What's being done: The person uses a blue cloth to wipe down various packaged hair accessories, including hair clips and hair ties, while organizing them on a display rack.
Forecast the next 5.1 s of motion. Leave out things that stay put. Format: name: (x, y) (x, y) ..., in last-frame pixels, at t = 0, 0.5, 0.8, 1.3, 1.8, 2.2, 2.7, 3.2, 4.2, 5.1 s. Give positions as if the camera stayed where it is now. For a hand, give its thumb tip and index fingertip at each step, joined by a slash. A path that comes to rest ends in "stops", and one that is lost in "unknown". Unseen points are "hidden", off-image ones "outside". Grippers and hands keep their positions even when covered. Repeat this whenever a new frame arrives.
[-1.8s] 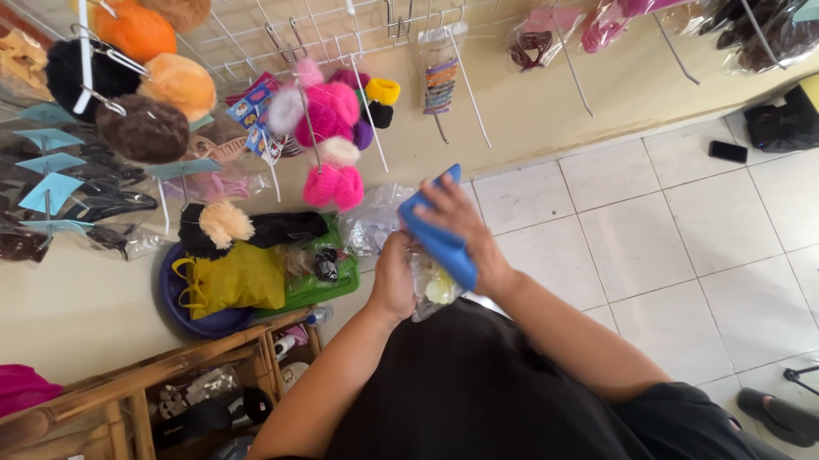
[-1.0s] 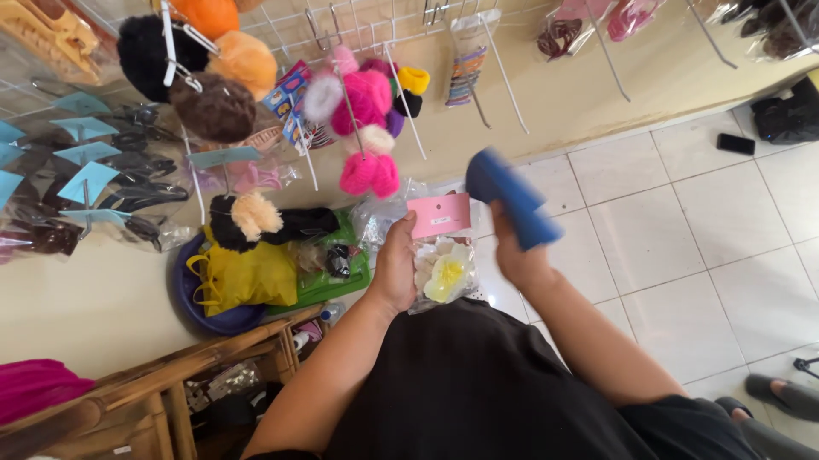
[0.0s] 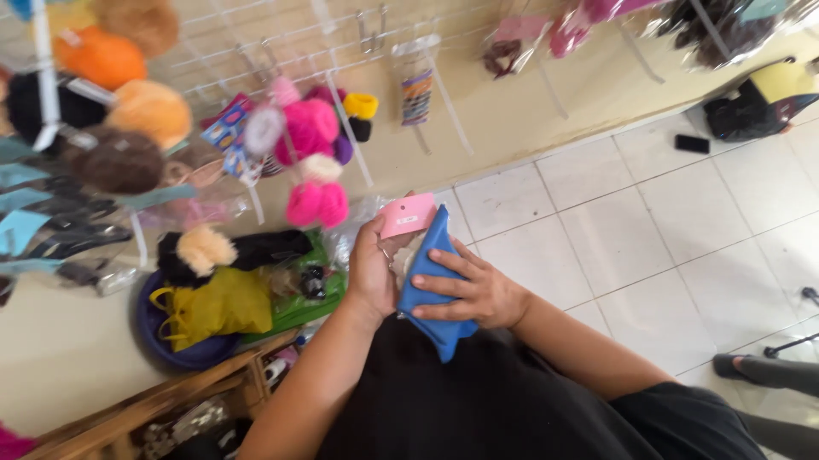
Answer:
blue cloth: (435, 284) (569, 210) (636, 144) (676, 159) (675, 152) (663, 150) (653, 159) (651, 176) (411, 312) outside
flower hair clip packet with pink tag: (407, 243) (596, 136) (684, 153) (750, 72) (744, 69) (712, 67) (648, 23) (646, 7) hidden hidden
left hand: (381, 216)/(415, 197) (537, 164)/(554, 165) (605, 150)/(608, 154) (656, 108)/(657, 107) (655, 98)/(651, 95) (635, 84)/(629, 81) (597, 35)/(591, 33) (592, 29)/(572, 27) outside outside
right hand: (441, 320)/(417, 314) (556, 244)/(549, 204) (619, 146)/(616, 119) (676, 146)/(650, 149) (679, 138)/(651, 141) (674, 140)/(648, 142) (674, 147)/(652, 151) (671, 162)/(647, 166) (408, 296)/(395, 301) outside

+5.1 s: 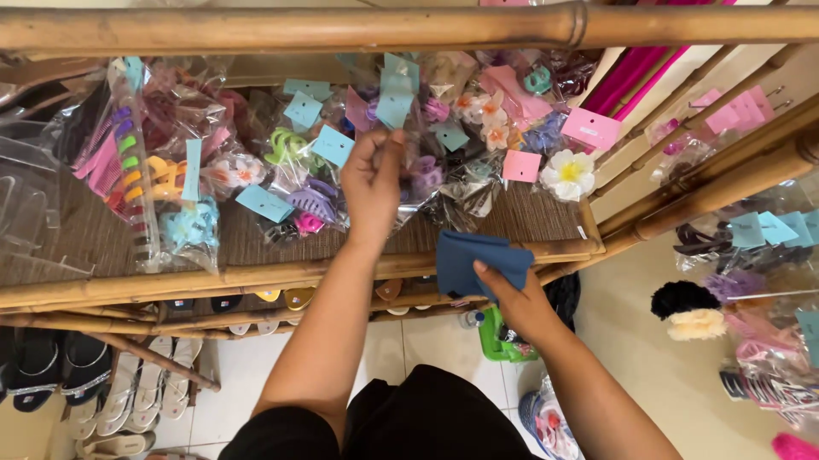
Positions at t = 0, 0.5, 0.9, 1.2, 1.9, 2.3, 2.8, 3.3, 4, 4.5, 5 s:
blue cloth: (480, 264) (519, 233) (553, 270) (662, 313) (625, 383) outside outside outside outside outside outside
black and purple clip packet with wide blue tag: (407, 147) (444, 162) (494, 213) (549, 284) (689, 352) outside outside outside outside outside outside
left hand: (398, 138)/(404, 146) (403, 139)/(415, 144) (459, 184)/(479, 168) (523, 240)/(551, 221) (657, 363)/(682, 338) (783, 455)/(817, 454) outside outside outside outside outside
right hand: (480, 267)/(474, 259) (540, 224)/(517, 214) (573, 266)/(551, 251) (656, 316)/(677, 286) (594, 399)/(610, 361) outside outside outside outside outside outside

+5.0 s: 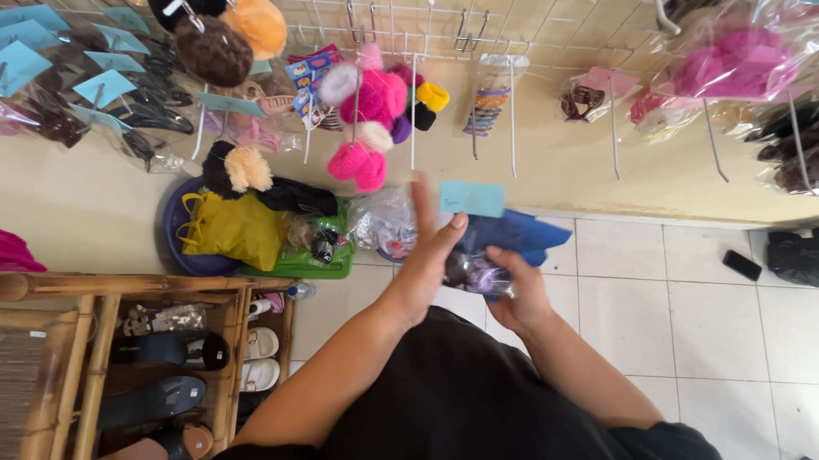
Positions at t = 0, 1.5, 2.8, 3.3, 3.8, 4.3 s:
blue cloth: (514, 239) (454, 233) (453, 258) (440, 233) (452, 235) (510, 228)
black and purple clip packet with wide blue tag: (475, 245) (436, 271) (448, 227) (472, 211) (445, 257) (440, 233)
left hand: (455, 217)/(419, 183) (418, 210)/(448, 182) (413, 203)/(444, 176) (410, 226)/(441, 206) (417, 221)/(451, 203) (401, 202)/(442, 193)
right hand: (487, 252)/(482, 228) (446, 251)/(435, 215) (444, 266)/(436, 234) (432, 272)/(418, 238) (436, 271)/(429, 234) (497, 230)/(497, 197)

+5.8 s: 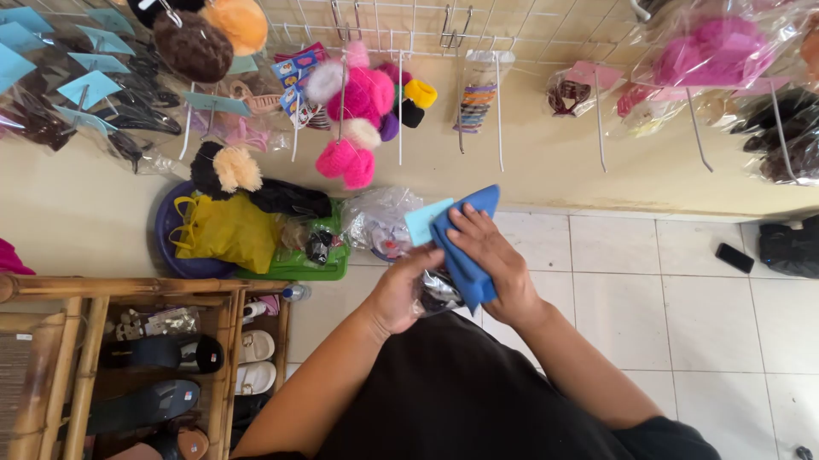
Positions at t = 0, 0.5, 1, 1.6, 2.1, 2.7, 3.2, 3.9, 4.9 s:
blue cloth: (466, 245) (460, 233) (458, 229) (518, 247) (466, 280) (450, 281) (451, 270) (469, 301) (465, 221)
black and purple clip packet with wide blue tag: (433, 258) (444, 284) (437, 280) (462, 241) (444, 230) (453, 222) (443, 213) (442, 204) outside
left hand: (437, 253)/(462, 238) (439, 263)/(456, 239) (437, 249)/(458, 229) (450, 221)/(449, 214) (447, 257)/(463, 185) (438, 219)/(476, 193) (420, 213)/(466, 191) (402, 175)/(454, 153) outside
right hand: (461, 260)/(459, 223) (453, 261)/(439, 230) (452, 256)/(442, 224) (501, 249)/(501, 232) (460, 289)/(451, 247) (441, 322)/(426, 274) (447, 293)/(431, 252) (468, 297)/(452, 281) (493, 208)/(479, 174)

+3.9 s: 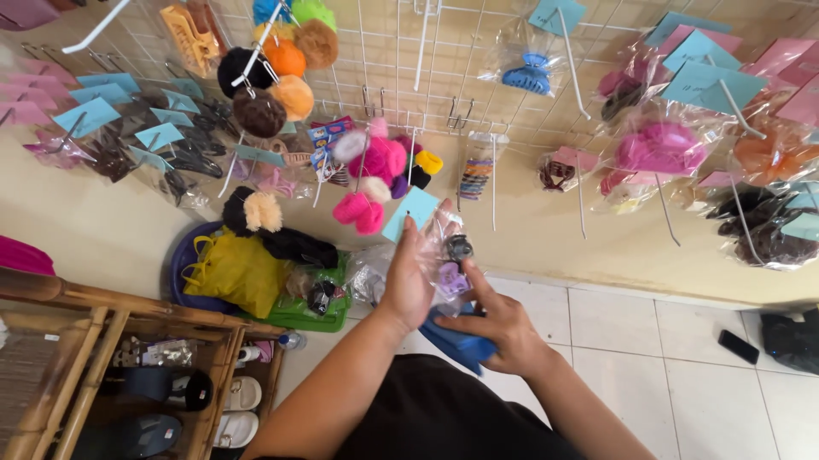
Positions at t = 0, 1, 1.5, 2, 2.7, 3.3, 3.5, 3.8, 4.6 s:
blue cloth: (458, 339) (454, 258) (432, 247) (461, 206) (469, 146) (355, 190) (284, 239) (132, 367) outside
black and purple clip packet with wide blue tag: (438, 249) (432, 75) outside outside outside hidden hidden hidden hidden
left hand: (403, 219)/(449, 205) outside outside outside outside (205, 239)/(209, 228) (159, 349)/(157, 339) outside outside
right hand: (458, 336)/(443, 319) (479, 248)/(467, 218) (444, 238)/(419, 202) (478, 198)/(461, 176) (486, 130)/(476, 105) (351, 191)/(338, 171) (276, 239)/(263, 219) (112, 369)/(103, 356) outside

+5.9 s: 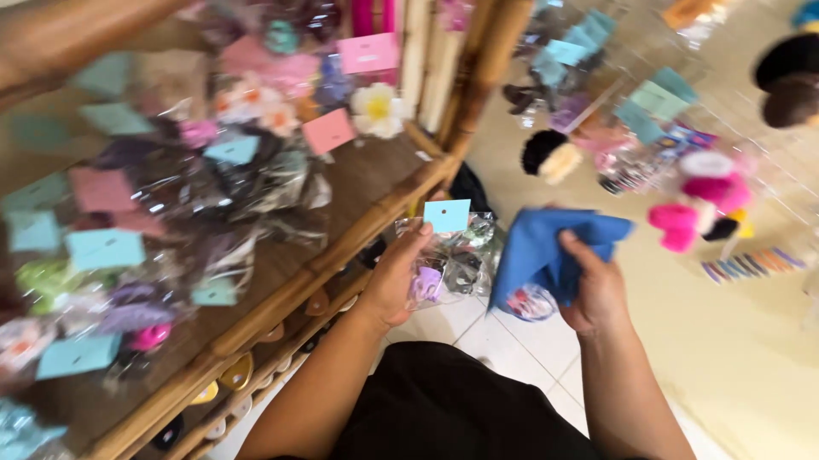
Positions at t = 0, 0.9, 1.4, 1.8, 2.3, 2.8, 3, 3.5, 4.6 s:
blue cloth: (550, 253) (680, 324) outside outside outside outside outside outside outside
black and purple clip packet with small blue tag: (448, 256) (687, 295) (766, 329) outside outside outside outside outside (806, 325)
left hand: (429, 224)/(452, 202) (651, 292)/(670, 281) (758, 314)/(767, 310) outside outside outside outside outside (817, 271)/(816, 261)
right hand: (552, 241)/(540, 218) (670, 353)/(680, 323) (802, 381)/outside outside outside (810, 413)/(803, 387) outside (798, 379)/outside outside

